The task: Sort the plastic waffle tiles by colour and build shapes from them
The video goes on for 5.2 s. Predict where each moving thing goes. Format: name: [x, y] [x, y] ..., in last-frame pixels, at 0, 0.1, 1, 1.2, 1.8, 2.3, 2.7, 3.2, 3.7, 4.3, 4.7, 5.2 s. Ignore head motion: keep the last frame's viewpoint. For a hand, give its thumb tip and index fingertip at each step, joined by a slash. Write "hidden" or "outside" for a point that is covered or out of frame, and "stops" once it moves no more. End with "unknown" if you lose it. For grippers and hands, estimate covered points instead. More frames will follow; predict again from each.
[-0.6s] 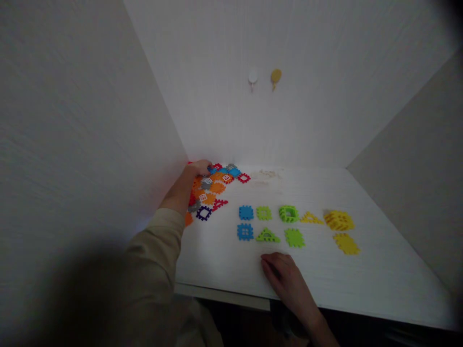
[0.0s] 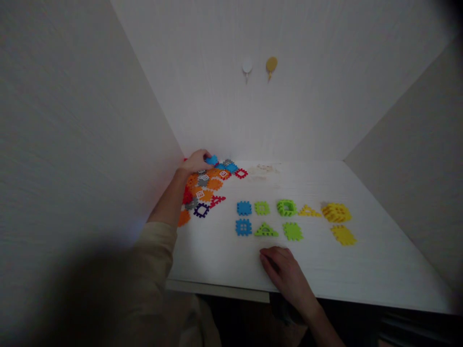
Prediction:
blue square waffle tile: [211, 160] [215, 166] [245, 207] [245, 207] [243, 206] [243, 206] [243, 206] [243, 206] [243, 206] [243, 206] hidden hidden
blue square waffle tile: [232, 169] [232, 169] [232, 169] [232, 169] [232, 169] [232, 169] [232, 167] [226, 172] [229, 196] [237, 198] [242, 205] [243, 206]
left hand: [212, 168]/[210, 160] [215, 172]/[214, 163] [244, 215]/[245, 204] [243, 217]/[244, 203] [241, 215]/[242, 196] [234, 172]/[232, 168] [234, 172]/[232, 164] [226, 177]/[226, 170] [229, 203]/[226, 186] [237, 210]/[234, 192] [240, 215]/[240, 199] [239, 217]/[241, 201]
right hand: [265, 259]/[260, 256] [265, 260]/[260, 256] [266, 260]/[261, 256] [266, 260]/[261, 256] [266, 260]/[260, 256] [266, 260]/[260, 256] [266, 260]/[261, 256] [264, 262]/[260, 258] [251, 216]/[248, 207] [244, 207]/[240, 197] [249, 211]/[244, 205] [251, 212]/[246, 205]

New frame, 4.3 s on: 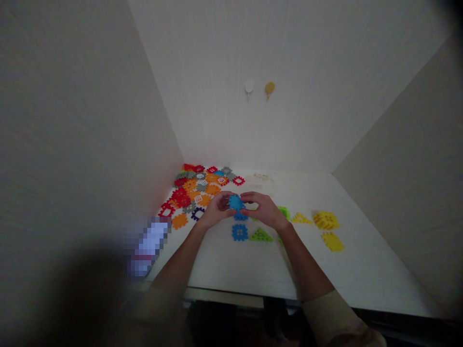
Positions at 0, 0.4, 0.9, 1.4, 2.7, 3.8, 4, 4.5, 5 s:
blue square waffle tile: [236, 202] [240, 210] stops
left hand: [236, 214]/[233, 197] [237, 219]/[237, 204] [237, 222]/[238, 207] [236, 221]/[238, 210] [216, 195]/[216, 190] [217, 173]/[216, 172] [216, 175]/[217, 172] [217, 173]/[219, 173] [216, 171]/[218, 172]
right hand: [242, 212]/[239, 201] [246, 217]/[241, 210] [248, 218]/[243, 210] [248, 218]/[243, 211] [241, 215]/[240, 213] [241, 214]/[242, 210] stops

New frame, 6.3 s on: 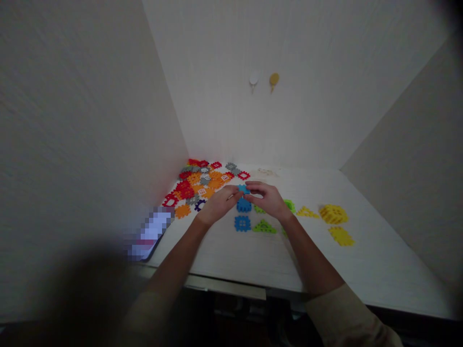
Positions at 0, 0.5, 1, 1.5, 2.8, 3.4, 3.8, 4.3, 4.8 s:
blue square waffle tile: [244, 190] [244, 195] [244, 200] stops
left hand: [239, 198]/[241, 194] [240, 204]/[240, 190] [237, 205]/[239, 196] [237, 205]/[239, 198] [237, 206]/[240, 201] [233, 206]/[234, 194] [212, 181]/[210, 175] unknown
right hand: [246, 197]/[245, 189] [248, 204]/[247, 196] [248, 207]/[246, 198] [248, 209]/[244, 201] [247, 210]/[245, 203] [247, 208]/[245, 199] [263, 249]/[261, 237] [270, 267]/[270, 251] [271, 267]/[271, 251]

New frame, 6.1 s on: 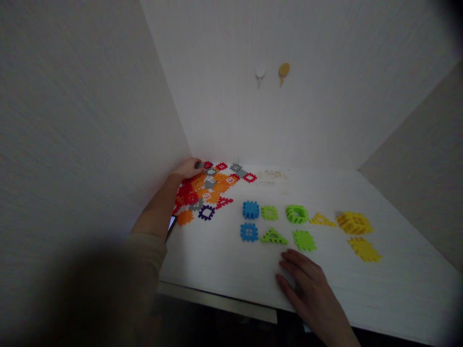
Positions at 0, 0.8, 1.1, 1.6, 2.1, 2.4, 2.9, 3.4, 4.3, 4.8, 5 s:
grey square waffle tile: [198, 165] [222, 228] [221, 231] [222, 231] [222, 231] [222, 231] [222, 231] [222, 231] [222, 231] hidden hidden
grey square waffle tile: [241, 173] [241, 173] [241, 173] [241, 173] [241, 173] [241, 173] [243, 172] [243, 165] [224, 218] [224, 229] [223, 230]
red square frame tile: [250, 177] [250, 177] [250, 177] [250, 177] [250, 177] [250, 177] [249, 175] [247, 168] [240, 174] stops
left hand: [206, 171]/[202, 166] [230, 237]/[229, 222] [231, 241]/[227, 226] [229, 202]/[227, 193] [241, 179]/[245, 175] [240, 180]/[248, 174] [242, 180]/[244, 173] [244, 175]/[246, 163] [227, 231]/[235, 212] [223, 241]/[230, 222] [224, 243]/[230, 225]

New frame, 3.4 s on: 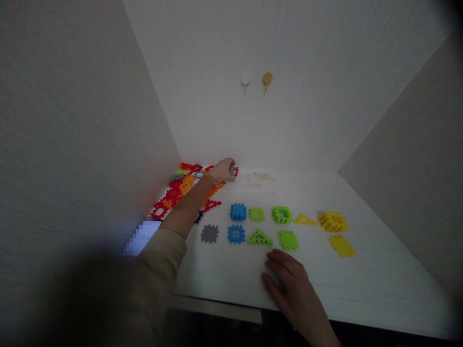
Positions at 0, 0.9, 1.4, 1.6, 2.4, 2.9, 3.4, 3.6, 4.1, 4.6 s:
grey square waffle tile: [232, 169] [212, 221] [211, 232] stops
left hand: [233, 178]/[235, 166] [213, 235]/[222, 215] [210, 244]/[218, 225] [212, 246]/[218, 228] [212, 244]/[218, 227] [208, 237]/[210, 217] [199, 189]/[200, 193] [201, 189]/[200, 192] [203, 190]/[198, 187] [204, 191]/[198, 187]

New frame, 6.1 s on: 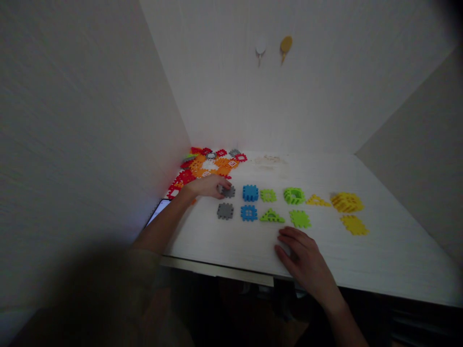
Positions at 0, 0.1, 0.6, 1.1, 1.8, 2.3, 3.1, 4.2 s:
grey window waffle tile: [234, 152] [234, 152] [234, 152] [234, 152] [232, 150] [221, 168] [229, 234] [222, 237]
left hand: [223, 198]/[230, 192] [222, 198]/[230, 193] [228, 164]/[230, 162] [234, 157]/[235, 157] [231, 155]/[229, 154] [220, 180]/[219, 165] [226, 242]/[227, 233] [206, 211]/[209, 199]
right hand: [279, 251]/[278, 239] [279, 251]/[278, 240] [278, 251]/[278, 239] [279, 251]/[278, 238] [279, 250]/[277, 238] [280, 251]/[276, 239] [238, 244]/[235, 243] [243, 252]/[241, 244]

